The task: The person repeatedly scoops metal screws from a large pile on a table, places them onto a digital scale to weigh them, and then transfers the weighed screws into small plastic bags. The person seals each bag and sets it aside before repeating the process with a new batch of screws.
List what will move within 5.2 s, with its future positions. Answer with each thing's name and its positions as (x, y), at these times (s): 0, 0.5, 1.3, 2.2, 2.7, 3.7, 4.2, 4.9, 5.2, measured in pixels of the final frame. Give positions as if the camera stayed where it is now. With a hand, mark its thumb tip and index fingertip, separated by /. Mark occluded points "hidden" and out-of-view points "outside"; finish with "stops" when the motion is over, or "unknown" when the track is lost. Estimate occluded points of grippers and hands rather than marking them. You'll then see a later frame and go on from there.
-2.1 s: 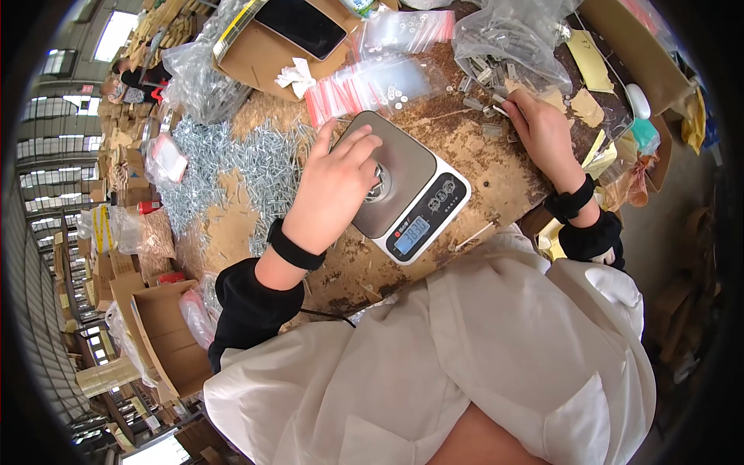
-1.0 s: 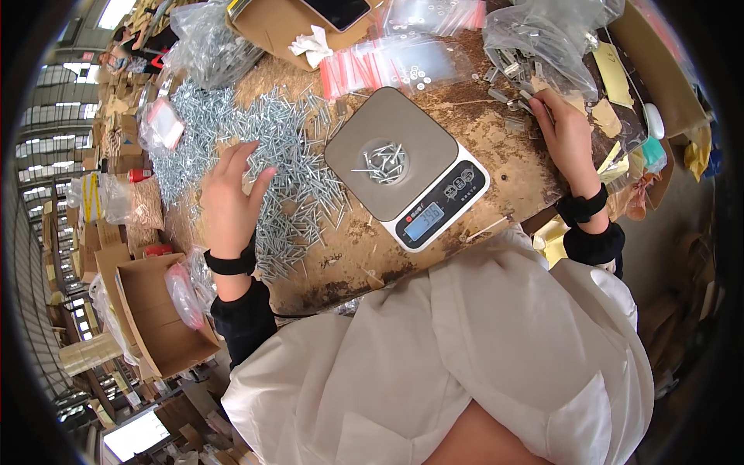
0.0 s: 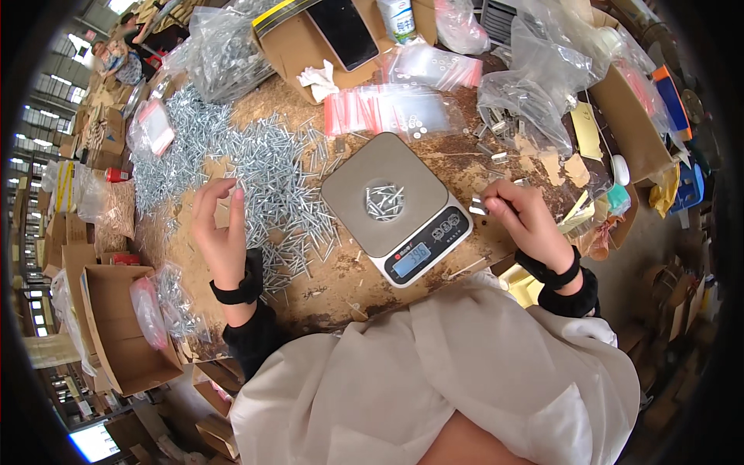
small clear zip bag: hidden hidden hidden hidden hidden (426, 115) (345, 253) (355, 228) (348, 199)
few small metal brackets: (478, 206) (382, 201) stops
left hand: (239, 189)/(234, 184) (230, 201)/(228, 198) (242, 201)/(239, 199) (258, 205)/(255, 205) (248, 211)/(245, 209) (291, 214)/(290, 208) (379, 266)/(365, 248) (355, 221)/(337, 213) (351, 219)/(339, 214)
right hand: (485, 202)/(486, 203) (389, 192)/(405, 188) (466, 127)/(451, 117) (470, 135)/(441, 118) (466, 138)/(447, 119) (446, 126)/(447, 125) (369, 260)/(363, 245) (372, 221)/(368, 212) (371, 226)/(370, 214)

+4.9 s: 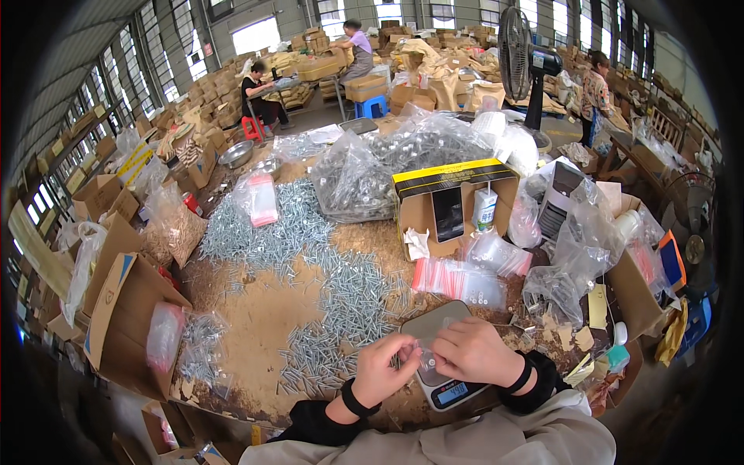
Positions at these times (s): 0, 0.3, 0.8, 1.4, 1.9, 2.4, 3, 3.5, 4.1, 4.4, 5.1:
small translucent plastic cup: (447, 346) (447, 346) (447, 346) (447, 346) (447, 346) (447, 346) (457, 356) (446, 374) hidden hidden (456, 346)
small clear zip bag: (423, 359) (425, 338) (410, 370) (425, 404) (410, 394) (399, 355) (427, 369) (423, 385) (418, 381) (431, 390) (442, 391)
batch of silver screws: (448, 346) (448, 346) (448, 346) (448, 346) (448, 346) (448, 346) (453, 356) (437, 368) (418, 382) (431, 391) hidden
left hand: (422, 355)/(412, 345) (419, 353)/(412, 347) (407, 353)/(404, 355) (414, 367)/(429, 376) (409, 353)/(430, 341) (423, 371)/(415, 344) (443, 377)/(438, 356) (453, 400)/(454, 368) (437, 385)/(419, 315) (445, 404)/(433, 328) (442, 392)/(436, 388)
right hand: (438, 357)/(440, 350) (436, 360)/(440, 351) (426, 366)/(420, 351) (425, 382)/(430, 368) (433, 391)/(437, 387) (469, 371)/(444, 322) (454, 375)/(438, 321) (438, 399)/(428, 337) (432, 392)/(426, 364) (441, 396)/(453, 382) (439, 389)/(446, 376)

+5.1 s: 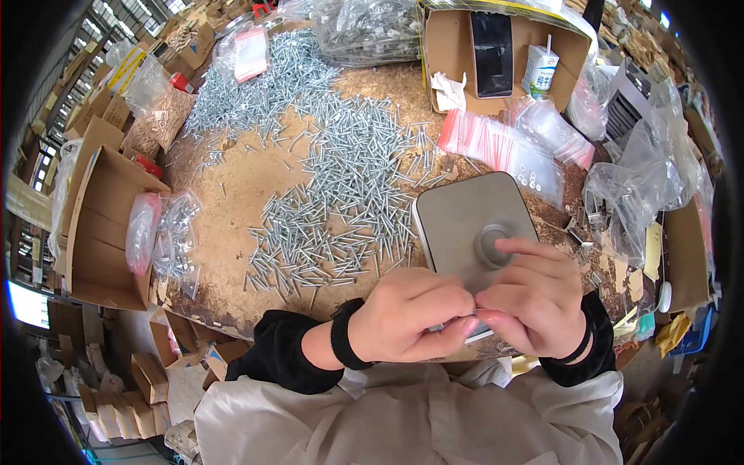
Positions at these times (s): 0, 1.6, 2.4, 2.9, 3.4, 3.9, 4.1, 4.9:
small translucent plastic cup: (495, 245) (495, 245) (495, 245) (495, 245) (497, 243) (398, 277) (404, 281) (482, 243)
small clear zip bag: (471, 322) (194, 221) hidden hidden hidden hidden hidden hidden
batch of silver screws: hidden hidden hidden (340, 191) (339, 184) (396, 264) (404, 269) (482, 243)
left hand: (469, 322)/(462, 314) (157, 221)/(171, 221) (340, 200)/(333, 166) (347, 199)/(338, 181) (346, 187)/(335, 180) (398, 275)/(392, 249) (402, 284)/(400, 245) (351, 221)/(344, 185)
right hand: (467, 318)/(483, 298) (512, 288)/(532, 285) (519, 225)/(539, 231) (518, 255)/(531, 248) (501, 274)/(498, 213) (389, 303)/(400, 246) (381, 302)/(393, 245) (564, 248)/(573, 227)

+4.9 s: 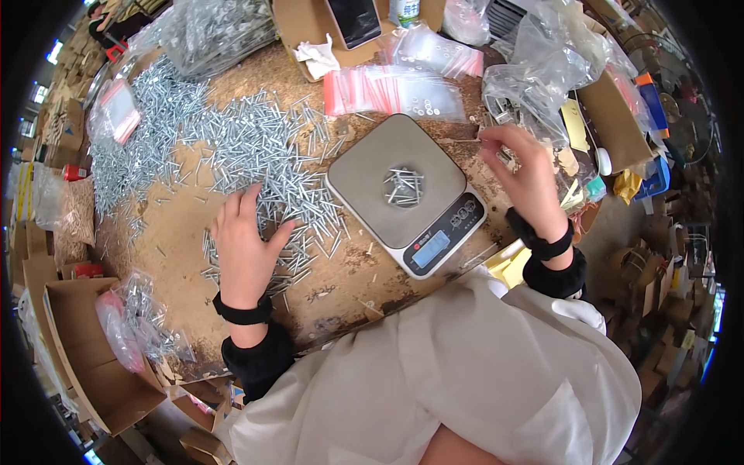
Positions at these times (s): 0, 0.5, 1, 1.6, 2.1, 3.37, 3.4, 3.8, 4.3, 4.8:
few small metal brackets: hidden (525, 175) (516, 167) (513, 167) (518, 173) (503, 167) (504, 167) (504, 173) (510, 176) (436, 187)
pinch of silver screws: hidden (258, 219) (256, 220) (313, 198) (389, 172) hidden hidden hidden hidden hidden
left hand: (280, 219)/(258, 192) (266, 221)/(260, 203) (265, 221)/(259, 205) (258, 213)/(253, 208) (383, 177)/(376, 164) (263, 203)/(255, 194) (263, 203)/(256, 194) (265, 203)/(258, 195) (268, 205)/(262, 196) (273, 204)/(266, 196)
right hand: (484, 159)/(484, 138) (522, 182)/(524, 169) (514, 169)/(516, 164) (515, 170)/(515, 163) (511, 174)/(513, 166) (502, 173)/(507, 160) (501, 174)/(507, 159) (502, 181)/(504, 168) (508, 181)/(505, 170) (439, 195)/(434, 178)

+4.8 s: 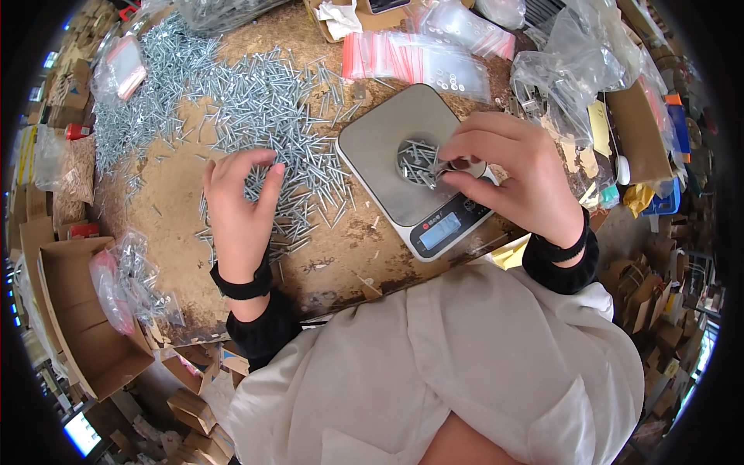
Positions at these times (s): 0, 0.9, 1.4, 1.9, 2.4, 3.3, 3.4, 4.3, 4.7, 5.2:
small translucent plastic cup: (418, 162) (418, 162) (418, 162) (418, 162) (418, 162) (421, 159) (420, 159) (424, 257) (443, 260) (435, 261)
small clear zip bag: hidden (470, 81) (388, 156) (428, 203) (393, 264) (382, 220) (380, 218) (400, 257) (413, 259) (409, 261)
batch of silver screws: (418, 163) (418, 163) (418, 163) (418, 163) (418, 163) (420, 160) (419, 159) (399, 254) (413, 251) (409, 257)
few small metal brackets: (456, 166) (413, 161) (413, 161) (413, 161) (413, 161) (415, 160) (413, 161) hidden hidden hidden
left hand: (277, 166)/(270, 158) (297, 170)/(289, 159) (380, 206)/(350, 175) (411, 232)/(401, 235) (379, 223)/(374, 234) (406, 227)/(386, 153) (404, 224)/(379, 147) (443, 293)/(420, 163) (451, 305)/(439, 179) (455, 294)/(436, 180)
right hand: (458, 175)/(456, 156) (494, 130)/(488, 97) (452, 216)/(414, 177) (447, 234)/(415, 217) (431, 269)/(425, 265) (446, 190)/(414, 95) (444, 186)/(408, 104) (415, 300)/(387, 197) (436, 300)/(412, 199) (432, 299)/(410, 200)

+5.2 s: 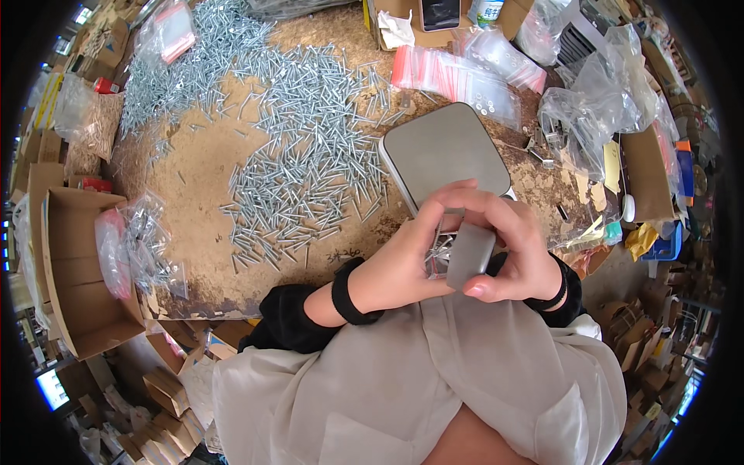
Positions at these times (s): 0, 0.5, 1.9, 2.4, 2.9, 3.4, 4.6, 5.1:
small translucent plastic cup: (468, 255) (467, 243) (459, 171) stops
small clear zip bag: (437, 258) (436, 255) (433, 261) (428, 262) (426, 258) (429, 263) (424, 272) (428, 276)
batch of silver screws: (441, 252) (438, 248) (434, 250) (425, 256) (425, 255) (427, 265) (423, 275) (426, 280)
left hand: (474, 294)/(471, 187) (468, 280)/(459, 193) (463, 280)/(454, 175) (457, 277)/(446, 167) (457, 275)/(438, 163) (458, 276)/(431, 157) (454, 265)/(428, 160) (459, 276)/(447, 172)
right hand: (458, 292)/(449, 201) (452, 278)/(452, 191) (468, 231)/(464, 202) (445, 273)/(440, 253) (447, 280)/(445, 248) (438, 289)/(432, 247) (431, 257)/(441, 243) (436, 262)/(448, 256)

